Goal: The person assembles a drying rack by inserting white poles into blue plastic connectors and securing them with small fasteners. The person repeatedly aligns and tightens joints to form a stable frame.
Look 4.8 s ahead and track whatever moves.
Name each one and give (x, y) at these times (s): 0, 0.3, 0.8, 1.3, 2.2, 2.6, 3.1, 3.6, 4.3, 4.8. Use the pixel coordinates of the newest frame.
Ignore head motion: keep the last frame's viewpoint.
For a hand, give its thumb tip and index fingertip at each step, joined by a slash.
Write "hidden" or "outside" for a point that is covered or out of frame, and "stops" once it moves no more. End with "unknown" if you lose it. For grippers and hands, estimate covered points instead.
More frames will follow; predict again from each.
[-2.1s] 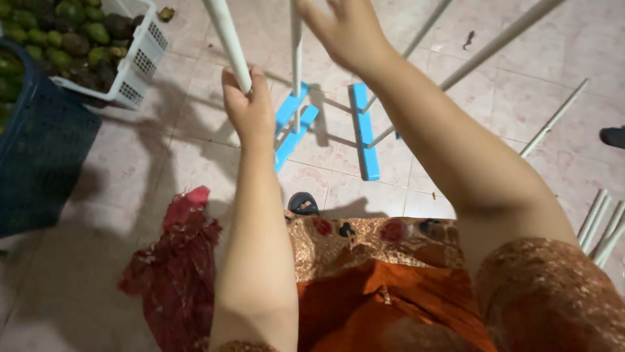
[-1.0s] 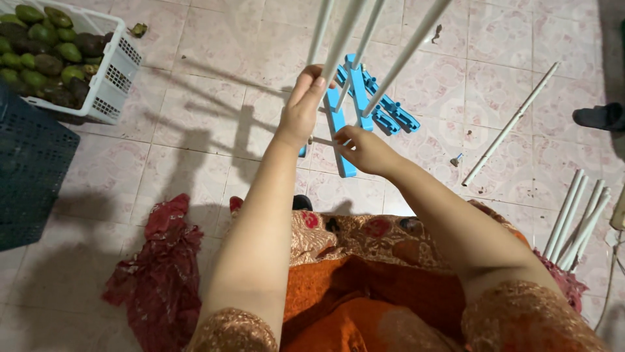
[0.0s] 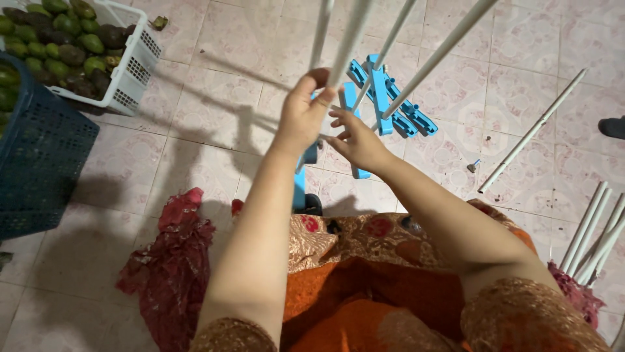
long blue plastic base bar with two holes: (299, 186) (297, 172) (310, 172) (345, 181) (483, 180) (476, 190) (444, 158) (511, 171) (523, 164) (510, 128)
two white poles joined by a blue crossbar: (314, 122) (303, 123) (323, 141) (379, 141) (566, 142) (583, 134) (594, 104) outside (622, 89) outside
left hand: (334, 87)/(336, 74) (358, 98)/(359, 82) (307, 70)/(313, 69) (352, 79)/(352, 88) (439, 144)/(438, 121) (457, 150)/(459, 148) (463, 122)/(468, 118) (496, 160)/(502, 132) (465, 174)/(457, 166) (493, 169)/(483, 155)
right hand: (329, 142)/(332, 113) (323, 142)/(323, 131) (339, 144)/(337, 138) (416, 148)/(412, 138) outside outside outside (541, 108)/(539, 116) (507, 118)/(499, 128) (532, 124)/(523, 140)

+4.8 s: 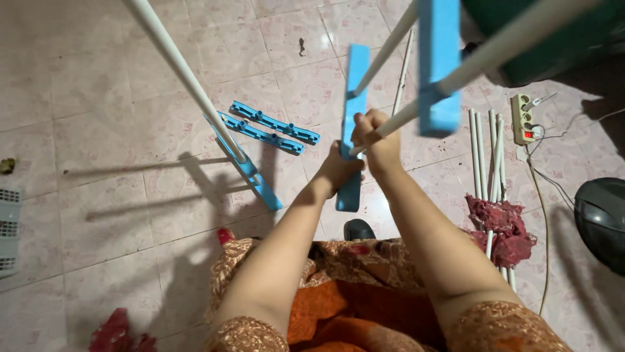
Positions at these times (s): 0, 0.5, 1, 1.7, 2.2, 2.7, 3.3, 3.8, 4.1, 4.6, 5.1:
long blue plastic base bar with two holes: (353, 125) (330, 133) (335, 121) (352, 143) (331, 176) (337, 179) (333, 183) (330, 125) (328, 112) (366, 107) (353, 120)
two white poles joined by a blue crossbar: (439, 59) (439, 70) (451, 59) (527, 173) (452, 189) (464, 175) (522, 197) (527, 168) (530, 152) (536, 81) (506, 87)
left hand: (364, 160)/(355, 150) (342, 164)/(328, 152) (353, 156)/(337, 143) (330, 130)/(336, 118) (333, 121)/(330, 126) (342, 123)/(342, 133) (315, 132)/(312, 139) (306, 113)/(322, 111) (283, 123)/(295, 109) (353, 144)/(343, 120) (341, 139)/(341, 143)
right hand: (360, 119)/(363, 133) (413, 88)/(415, 114) (366, 152)/(361, 139) (399, 97)/(385, 116) (348, 128)/(341, 149) (351, 131)/(347, 151) (376, 126)/(384, 148) (389, 115)/(390, 140) (400, 101)/(393, 127) (379, 102)/(392, 120) (374, 104)/(370, 111)

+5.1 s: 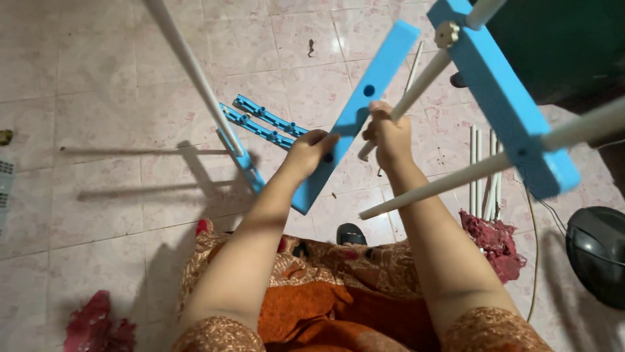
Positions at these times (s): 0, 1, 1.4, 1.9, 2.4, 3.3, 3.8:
long blue plastic base bar with two holes: (353, 117) (352, 149) (351, 159) (347, 165) (346, 174) (354, 170) (321, 153)
two white poles joined by a blue crossbar: (503, 98) (534, 125) (506, 129) (527, 134) (528, 87) (539, 98) (550, 17)
left hand: (339, 135)/(338, 139) (358, 164)/(348, 141) (357, 160)/(346, 139) (352, 162)/(348, 149) (351, 155)/(351, 156) (358, 149)/(369, 159) (323, 144)/(323, 135)
right hand: (374, 104)/(369, 110) (416, 81)/(407, 109) (404, 84)/(394, 112) (397, 89)/(389, 113) (368, 114)/(368, 119) (410, 101)/(415, 96) (408, 77)/(410, 72)

